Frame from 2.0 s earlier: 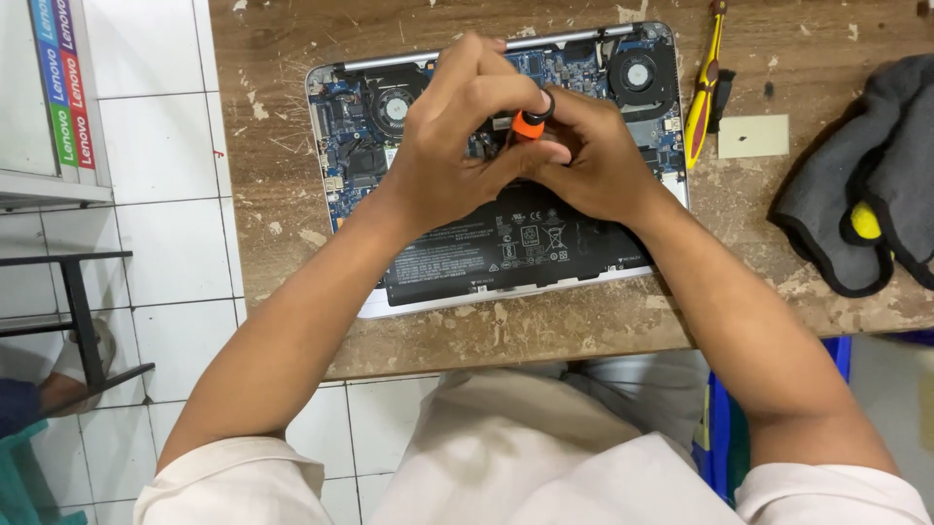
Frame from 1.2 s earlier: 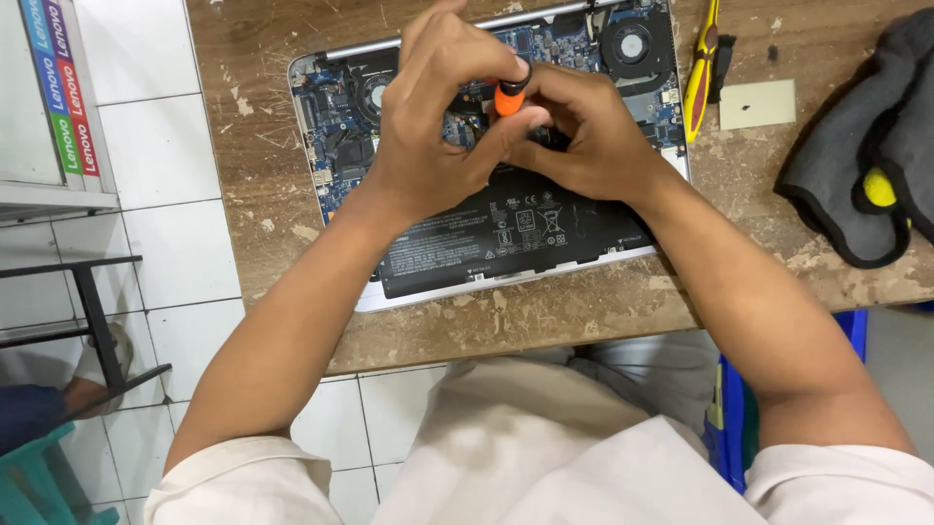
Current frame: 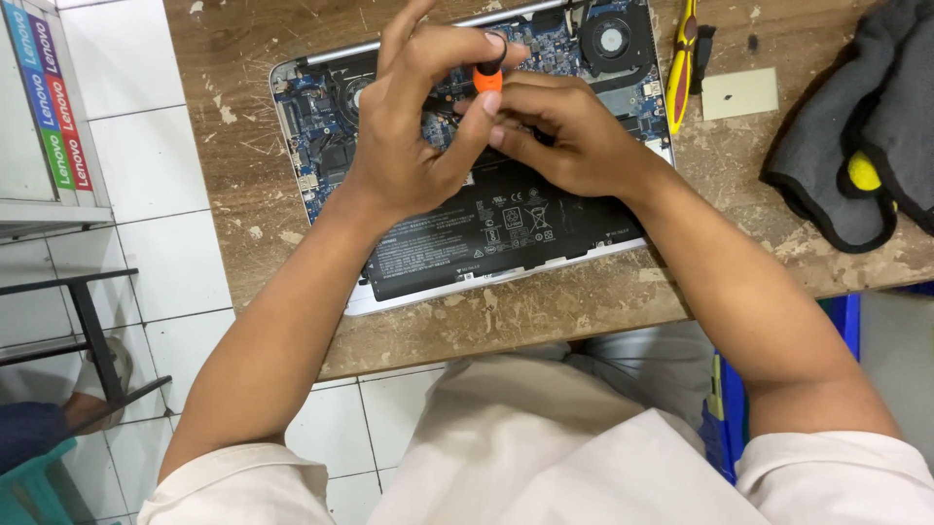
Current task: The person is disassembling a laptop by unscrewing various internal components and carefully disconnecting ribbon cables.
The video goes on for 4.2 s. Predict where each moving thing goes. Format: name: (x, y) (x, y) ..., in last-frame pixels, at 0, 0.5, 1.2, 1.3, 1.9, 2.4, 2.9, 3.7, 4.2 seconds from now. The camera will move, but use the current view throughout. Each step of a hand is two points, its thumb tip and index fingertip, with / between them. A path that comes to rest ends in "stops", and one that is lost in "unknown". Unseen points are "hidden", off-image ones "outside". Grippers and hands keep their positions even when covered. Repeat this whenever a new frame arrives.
orange and black screwdriver: (487, 85) (487, 94) (482, 89) (495, 94) (469, 96) (414, 70) (421, 65) (401, 78) (374, 97)
left hand: (488, 89)/(489, 60) (513, 103)/(491, 65) (479, 97)/(482, 58) (509, 105)/(502, 64) (510, 107)/(467, 63) (423, 40)/(341, 17) (423, 36)/(340, 19) (393, 59)/(333, 29) (381, 65)/(357, 81)
right hand: (484, 135)/(463, 114) (472, 149)/(468, 115) (489, 133)/(469, 119) (479, 147)/(462, 103) (492, 122)/(472, 128) (498, 152)/(497, 120) (506, 140)/(507, 137) (763, 85)/(746, 88) (740, 98)/(734, 96)

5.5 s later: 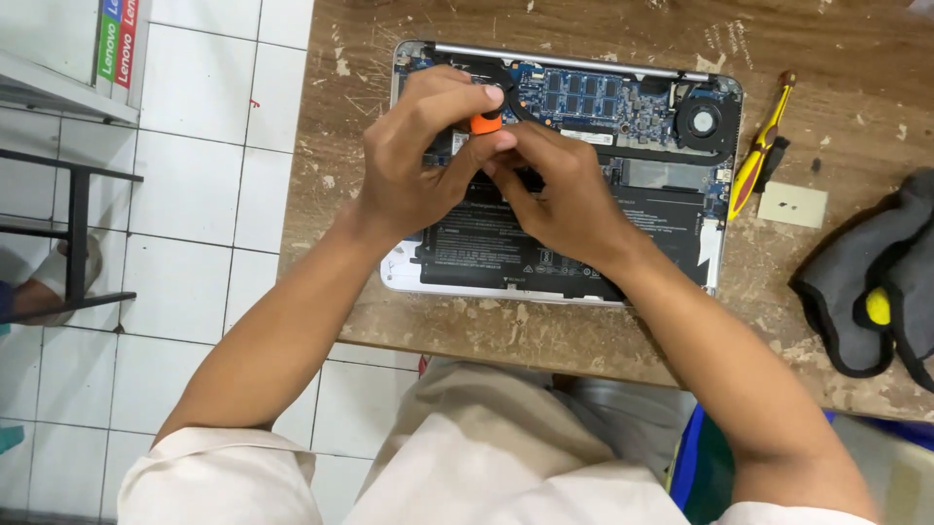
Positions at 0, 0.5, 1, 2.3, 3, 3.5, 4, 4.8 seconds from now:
orange and black screwdriver: (486, 125) (487, 122) (485, 121) (496, 131) (486, 125) (481, 123) (492, 110) (497, 110)
left hand: (504, 133)/(490, 101) (506, 135)/(492, 97) (500, 129)/(489, 97) (491, 131)/(502, 120) (476, 117)/(499, 98) (465, 127)/(493, 102) (480, 115)/(509, 84) (523, 123)/(505, 91)
right hand: (494, 164)/(482, 149) (509, 161)/(486, 149) (487, 161)/(481, 147) (476, 160)/(478, 153) (470, 161)/(492, 141) (485, 153)/(476, 150) (492, 145)/(468, 126) (482, 150)/(474, 122)

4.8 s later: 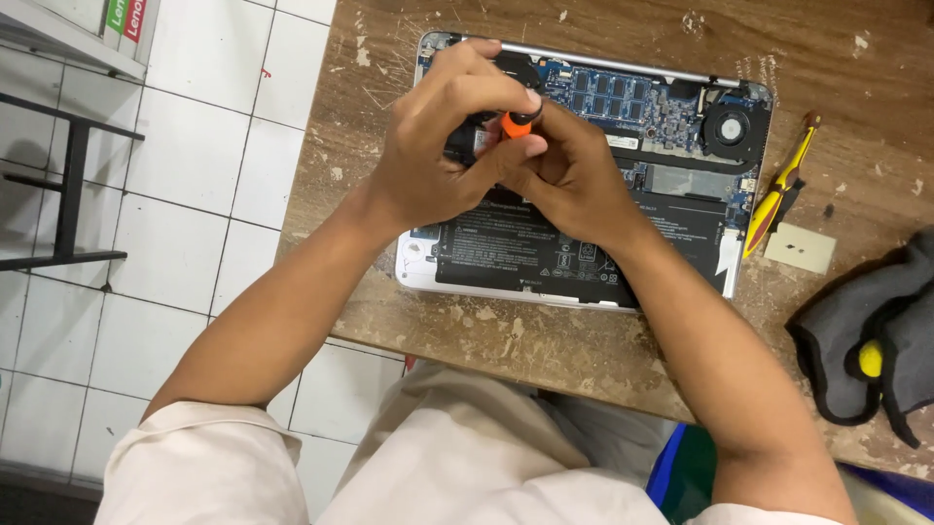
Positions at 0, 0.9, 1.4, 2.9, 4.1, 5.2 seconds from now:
left hand: (540, 143)/(525, 109) (507, 115)/(523, 92) (502, 125)/(524, 94) (514, 128)/(530, 96) (519, 120)/(538, 98) (546, 128)/(521, 96)

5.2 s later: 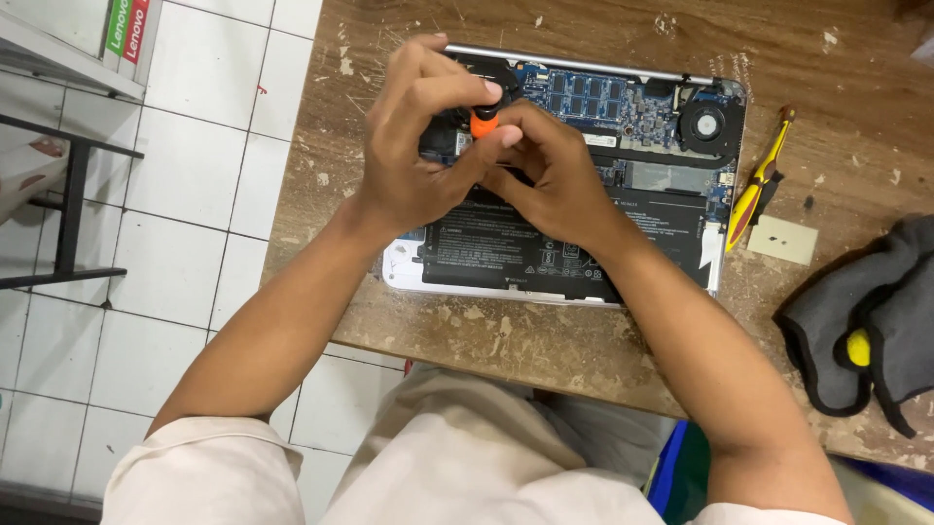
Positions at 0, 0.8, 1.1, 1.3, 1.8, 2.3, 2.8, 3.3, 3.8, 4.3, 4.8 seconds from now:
left hand: (518, 128)/(491, 98) (477, 116)/(489, 97) (515, 135)/(483, 101) (475, 122)/(491, 102) (490, 133)/(488, 95) (514, 132)/(478, 90) (513, 129)/(482, 94) (478, 118)/(487, 108) (476, 126)/(490, 110) (480, 134)/(486, 114) (497, 131)/(478, 108)

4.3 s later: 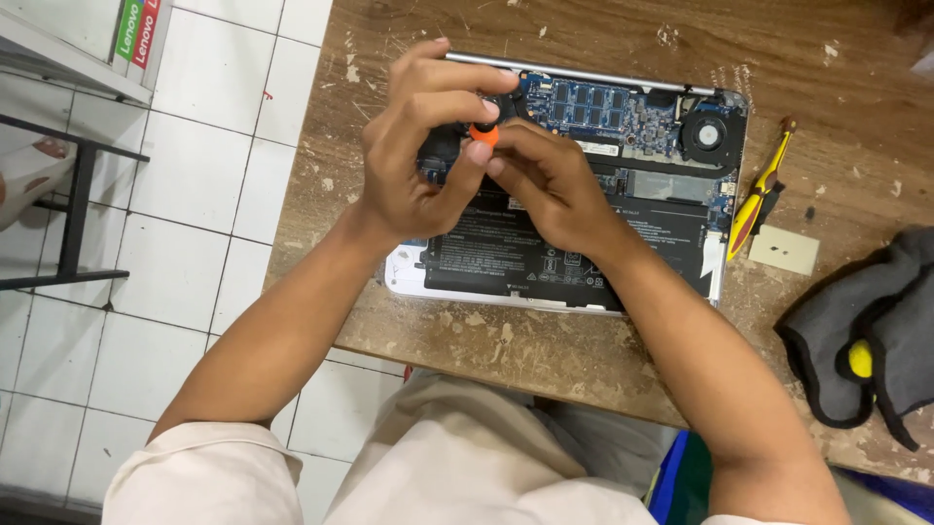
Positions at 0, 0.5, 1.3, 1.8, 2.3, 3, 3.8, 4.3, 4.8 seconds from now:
left hand: (483, 141)/(489, 121) (500, 138)/(481, 116) (495, 128)/(488, 110) (506, 131)/(488, 114) (478, 122)/(496, 101) (516, 143)/(485, 105) (485, 131)/(493, 104) (491, 132)/(497, 106) (495, 125)/(495, 95)

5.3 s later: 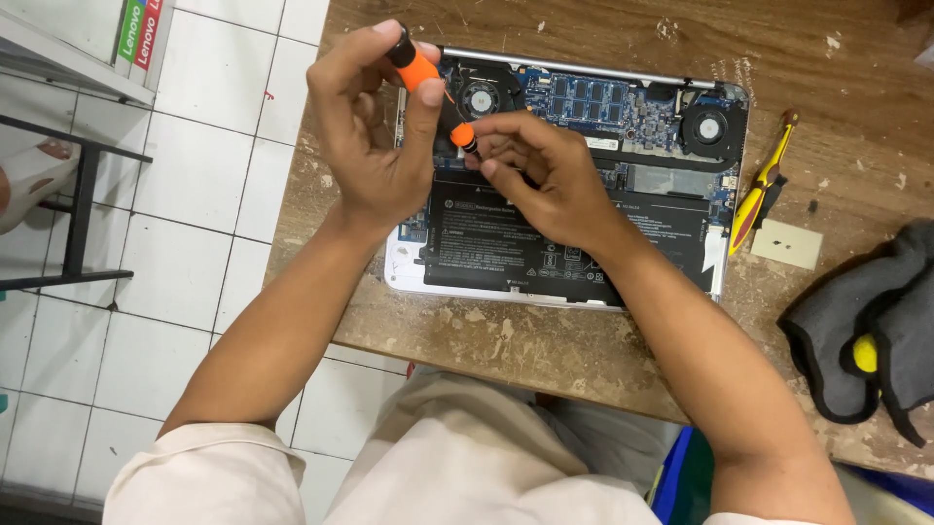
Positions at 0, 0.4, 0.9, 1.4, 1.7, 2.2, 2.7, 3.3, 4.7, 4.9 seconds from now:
orange and black screwdriver: (436, 96) (426, 98) (425, 99) (427, 102) (445, 111) (465, 123) (468, 125) (412, 131) (426, 135) (434, 137)
tiny dark screw: hidden (476, 163) (478, 165) (491, 163) (533, 152) (685, 183) hidden hidden hidden hidden
left hand: (429, 82)/(390, 34) (418, 86)/(374, 38) (417, 87)/(374, 43) (422, 90)/(385, 45) (447, 98)/(420, 56) (474, 116)/(458, 81) (458, 115)/(441, 90) (409, 119)/(395, 112) (474, 174)/(442, 126) (480, 171)/(446, 130)
right hand: (482, 164)/(468, 126) (475, 177)/(478, 151) (476, 171)/(480, 162) (491, 165)/(490, 159) (535, 149)/(538, 148) (687, 176)/(687, 185) (821, 234)/(799, 224) (798, 254)/(776, 247) (689, 292)/(720, 276) (691, 289)/(724, 269)

